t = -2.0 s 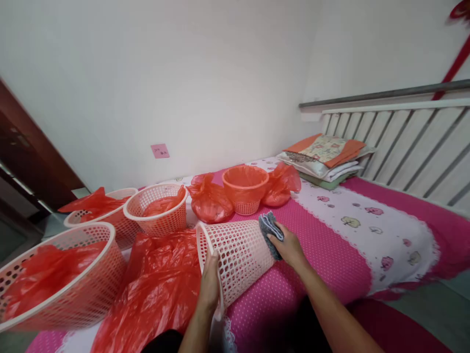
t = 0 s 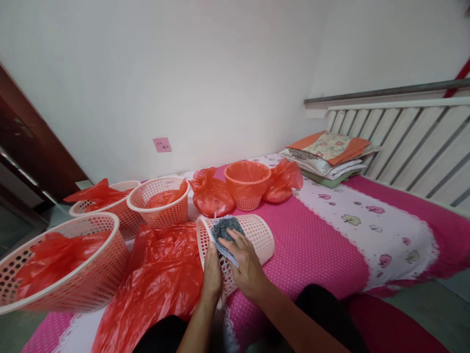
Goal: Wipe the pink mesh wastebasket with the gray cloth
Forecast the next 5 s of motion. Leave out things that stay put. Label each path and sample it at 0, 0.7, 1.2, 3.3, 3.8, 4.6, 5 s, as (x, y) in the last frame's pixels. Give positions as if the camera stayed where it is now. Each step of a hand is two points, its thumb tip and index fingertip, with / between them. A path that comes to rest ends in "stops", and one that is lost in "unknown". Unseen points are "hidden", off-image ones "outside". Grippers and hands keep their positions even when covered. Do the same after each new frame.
pink mesh wastebasket: (234, 247) (234, 248) (236, 250) (242, 255) (239, 255) stops
gray cloth: (227, 236) (231, 252) (234, 270) (301, 258) (286, 250) (275, 234) (273, 233)
left hand: (212, 243)/(220, 236) (213, 241)/(223, 238) (215, 236)/(225, 240) (222, 237)/(225, 233) (211, 236)/(225, 233) (213, 236)/(225, 233) (216, 237)/(225, 233)
right hand: (233, 260)/(218, 239) (234, 278)/(222, 258) (243, 304)/(227, 285) (306, 252)/(303, 243) (284, 246)/(290, 237) (274, 234)/(273, 223) (269, 238)/(277, 223)

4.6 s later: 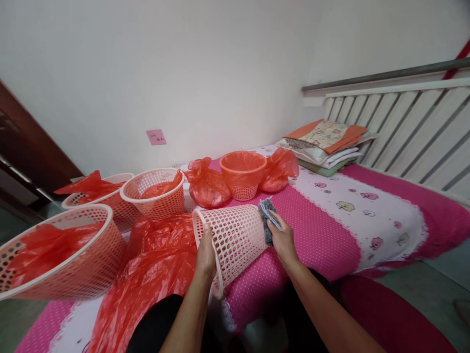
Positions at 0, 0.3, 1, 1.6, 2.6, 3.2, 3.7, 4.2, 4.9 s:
pink mesh wastebasket: (231, 239) (231, 238) (231, 238) (231, 238) (232, 239) (232, 240) (235, 241) stops
gray cloth: (269, 220) (267, 219) (249, 220) (227, 237) (231, 260) (239, 293) (291, 266) (284, 240) (277, 230)
right hand: (268, 220)/(267, 210) (263, 224)/(272, 210) (248, 230)/(245, 217) (230, 258)/(219, 240) (239, 284)/(226, 280) (256, 305)/(243, 309) (288, 251)/(286, 254) (283, 234)/(282, 225) (279, 231)/(275, 222)

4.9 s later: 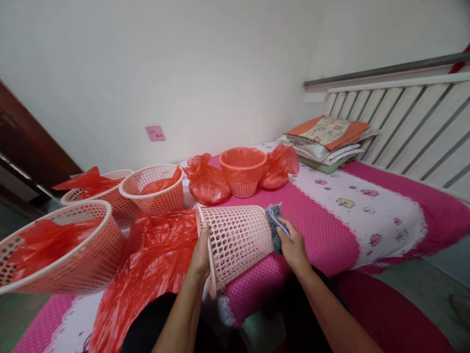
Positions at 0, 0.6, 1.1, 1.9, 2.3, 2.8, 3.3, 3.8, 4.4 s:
pink mesh wastebasket: (235, 240) (234, 241) (234, 240) (234, 240) (234, 240) (234, 240) (234, 239) (228, 231) (229, 231)
gray cloth: (276, 227) (257, 220) (242, 224) (224, 247) (226, 259) (229, 273) (240, 336) (281, 248) (268, 233)
left hand: (209, 223)/(220, 218) (210, 224)/(223, 220) (213, 222)/(226, 218) (207, 222)/(223, 227) (208, 222)/(224, 230) (206, 220)/(225, 221) (210, 221)/(221, 220) (212, 228)/(216, 228) (213, 224)/(220, 224)
right hand: (278, 227)/(274, 218) (258, 232)/(251, 223) (242, 237)/(236, 228) (224, 248)/(216, 229) (226, 262)/(213, 245) (235, 283)/(215, 272) (243, 323)/(231, 329) (289, 230)/(281, 225) (263, 232)/(270, 222)

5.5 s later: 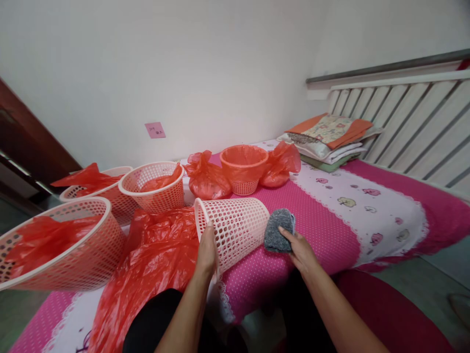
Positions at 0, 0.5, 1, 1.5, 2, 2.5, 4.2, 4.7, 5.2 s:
gray cloth: (279, 230) (276, 216) (254, 206) (233, 212) (217, 226) (226, 237) hidden (286, 233) (277, 220)
right hand: (278, 228)/(277, 226) (277, 211)/(275, 211) (253, 207)/(250, 202) (232, 215)/(228, 209) (217, 222)/(213, 210) (224, 231)/(221, 225) unknown

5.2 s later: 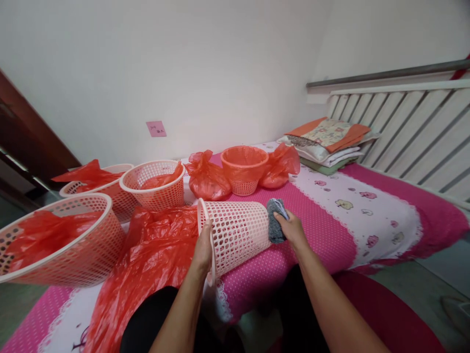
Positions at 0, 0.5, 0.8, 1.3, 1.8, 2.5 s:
gray cloth: (277, 220) (266, 211) (247, 205) (221, 209) (216, 213) (223, 235)
right hand: (276, 213)/(275, 213) (266, 211)/(262, 207) (248, 212)/(242, 207) (225, 222)/(214, 211) (219, 228)/(210, 219) (226, 255)/(216, 242)

